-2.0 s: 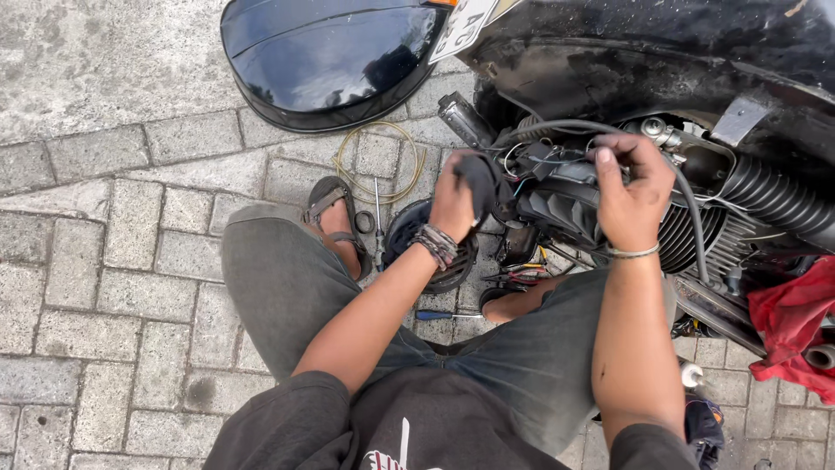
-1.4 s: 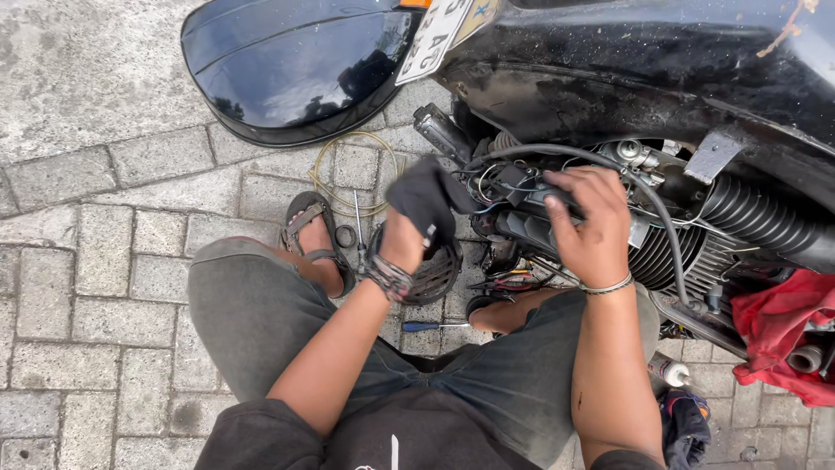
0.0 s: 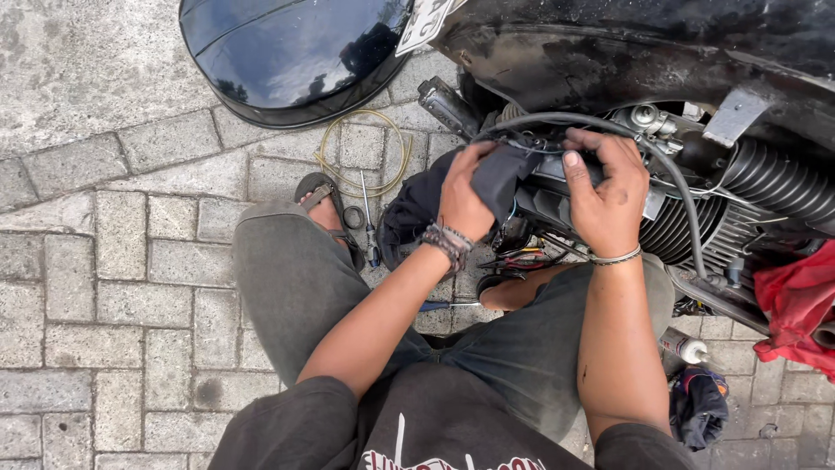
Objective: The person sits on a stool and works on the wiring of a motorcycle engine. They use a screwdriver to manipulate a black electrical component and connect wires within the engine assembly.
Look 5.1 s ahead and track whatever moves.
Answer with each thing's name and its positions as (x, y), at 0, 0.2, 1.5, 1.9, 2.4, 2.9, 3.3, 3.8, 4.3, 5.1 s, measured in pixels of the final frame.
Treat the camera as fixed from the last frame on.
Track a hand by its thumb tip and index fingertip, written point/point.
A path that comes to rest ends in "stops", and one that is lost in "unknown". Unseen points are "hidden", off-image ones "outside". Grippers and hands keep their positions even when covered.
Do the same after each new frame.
black cloth rag: (450, 189) (471, 172) (503, 149) (499, 161) (479, 164) (489, 160) (435, 184) (436, 189) (429, 190) (441, 184)
left hand: (507, 167)/(504, 149) (504, 157)/(504, 146) (518, 133)/(514, 138) (514, 141)/(515, 142) (496, 150)/(494, 149) (486, 147)/(492, 147) (493, 145)/(498, 145) (501, 141)/(505, 141) (508, 141)/(504, 144) (505, 141)/(506, 129)

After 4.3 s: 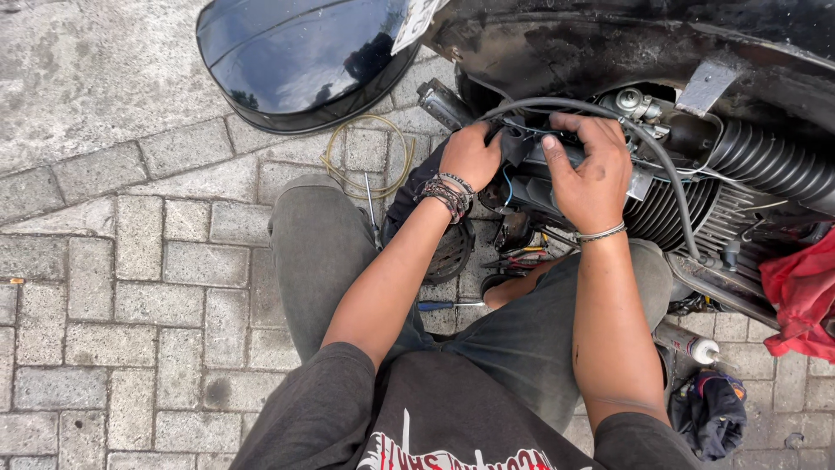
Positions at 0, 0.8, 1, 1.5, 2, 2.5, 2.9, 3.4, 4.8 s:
black cloth rag: (424, 180) (435, 174) (469, 186) (471, 189) (477, 181) (471, 191) (426, 180) (424, 184) (423, 191)
left hand: (498, 130)/(495, 135) (495, 130)/(496, 120) (480, 144)/(479, 137) (486, 132)/(488, 139) (490, 133)/(497, 132) (485, 137)/(474, 135) (496, 131)/(497, 143) (496, 128)/(495, 152) (483, 143)/(485, 150)

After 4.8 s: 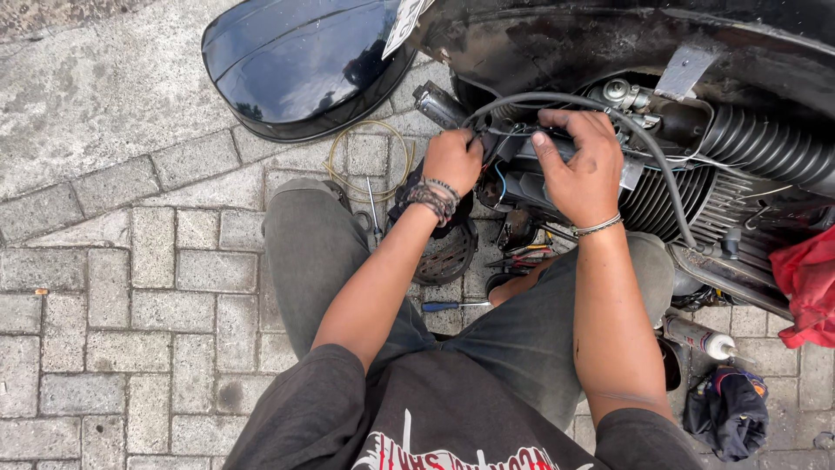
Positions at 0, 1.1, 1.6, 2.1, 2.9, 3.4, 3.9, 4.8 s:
black cloth rag: (417, 189) (426, 183) (445, 216) (438, 218) (437, 214) (433, 212) (414, 192) (412, 198)
left hand: (475, 140)/(477, 147) (510, 129)/(523, 126) (501, 130)/(511, 126) (475, 156)/(487, 131) (480, 152)/(475, 141) (468, 144)/(479, 152) (473, 146)/(489, 158) (467, 138)/(483, 145)

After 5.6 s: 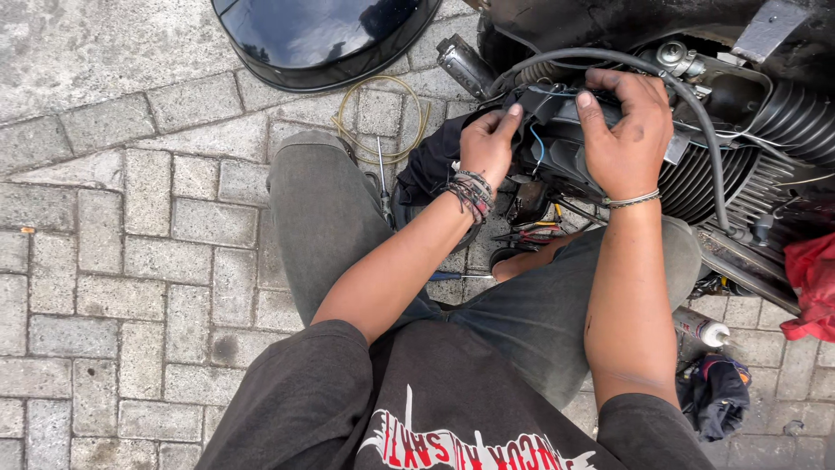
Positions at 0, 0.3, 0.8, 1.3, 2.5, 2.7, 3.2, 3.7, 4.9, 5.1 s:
black cloth rag: (437, 157) (442, 158) (433, 171) (436, 166) (432, 167) (477, 182) (483, 228) (463, 220) stops
roll of black electrical tape: (370, 183) (370, 183) (370, 183) (370, 183) (370, 183) (370, 183) hidden hidden (418, 155) (480, 192)
left hand: (517, 106)/(517, 135) (510, 121)/(513, 118) (507, 135)/(512, 123) (511, 129)/(516, 121) (502, 139)/(514, 110) (493, 146)/(508, 122) (480, 143)/(486, 117) (387, 199)/(380, 194) (426, 165)/(425, 162) (469, 175)/(476, 167)
right hand: (583, 96)/(590, 81) (585, 96)/(590, 84) (587, 104)/(592, 91) (579, 105)/(588, 88) (539, 145)/(536, 130) (523, 147)/(527, 126) (553, 217)/(566, 244) (490, 246)/(485, 215) (469, 217)/(471, 186) (479, 202)/(483, 173)

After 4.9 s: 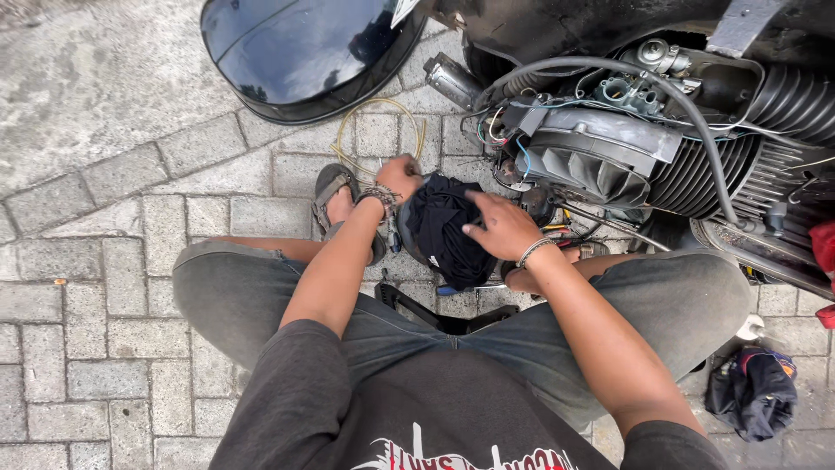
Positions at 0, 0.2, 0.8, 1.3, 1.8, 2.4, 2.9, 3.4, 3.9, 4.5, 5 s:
roll of black electrical tape: (412, 168) (474, 200) (499, 198) (500, 190) (507, 198) (479, 233) (477, 230) (481, 232) (484, 230) (485, 220) (486, 218)
left hand: (421, 178)/(420, 175) (461, 184)/(468, 175) (486, 185)/(488, 167) (478, 179)/(487, 166) (491, 201)/(493, 185) (485, 214)/(504, 204) (481, 204)/(501, 208) (487, 210)/(503, 220) (493, 214)/(514, 219) (495, 195)/(499, 212) (494, 193)/(505, 206)
right hand: (465, 226)/(465, 195) (474, 210)/(476, 181) (515, 233)/(513, 179) (508, 213)/(498, 203) (510, 214)/(513, 184) (504, 230)/(502, 222) (501, 221)/(492, 213) (503, 228)/(502, 221) (503, 236)/(503, 231) (504, 224)/(502, 221) (508, 223)/(505, 212)

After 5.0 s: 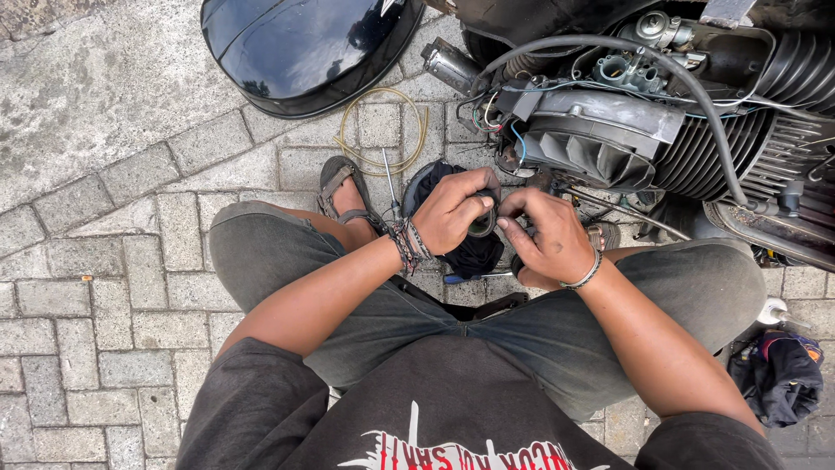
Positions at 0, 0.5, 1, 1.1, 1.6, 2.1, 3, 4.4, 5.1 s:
roll of black electrical tape: (481, 214) (486, 211) (484, 215) (484, 215) (484, 217) (469, 230) (480, 219) (469, 221) (448, 216)
left hand: (487, 189)/(500, 202) (492, 188)/(504, 197) (490, 190)/(502, 199) (491, 190)/(503, 200) (490, 191)/(503, 202) (480, 207)/(482, 216) (499, 223)/(493, 211) (480, 215)/(480, 222) (465, 226)/(447, 224)
right hand: (504, 218)/(501, 208) (507, 215)/(506, 209) (505, 218)/(502, 209) (504, 218)/(498, 210) (505, 221)/(501, 208) (488, 222)/(490, 221) (499, 215)/(495, 198) (499, 221)/(493, 194) (487, 229)/(488, 229)

